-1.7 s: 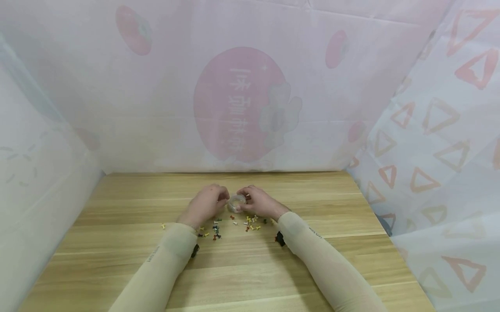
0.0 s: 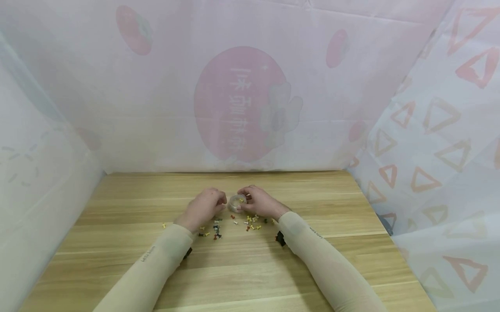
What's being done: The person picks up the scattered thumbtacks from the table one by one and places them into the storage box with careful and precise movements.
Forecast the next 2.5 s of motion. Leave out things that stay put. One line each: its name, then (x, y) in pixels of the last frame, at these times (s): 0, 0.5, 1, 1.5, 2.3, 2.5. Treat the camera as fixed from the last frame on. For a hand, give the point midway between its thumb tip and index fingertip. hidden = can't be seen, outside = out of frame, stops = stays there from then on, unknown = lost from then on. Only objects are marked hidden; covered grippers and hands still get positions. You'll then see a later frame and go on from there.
red thumbtack: hidden hidden (214, 217) (219, 213) (227, 205) hidden
left hand: (219, 205) (211, 212) (209, 216) (213, 213) (221, 205) unknown

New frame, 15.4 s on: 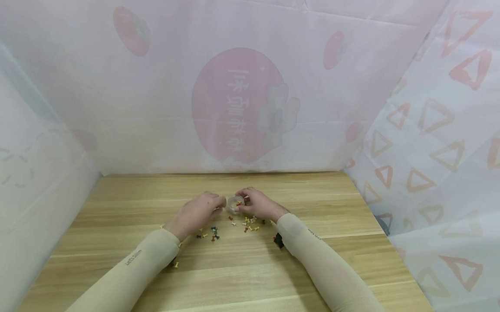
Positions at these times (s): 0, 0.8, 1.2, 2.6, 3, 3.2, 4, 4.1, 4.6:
blue thumbtack: (212, 229) (212, 229) (212, 229) (212, 229) (212, 229) (214, 226) (217, 220) (218, 218) (223, 209)
left hand: (217, 209) (222, 202) (224, 200) (213, 215) (210, 223) (209, 225) (209, 221) (211, 219) (217, 211)

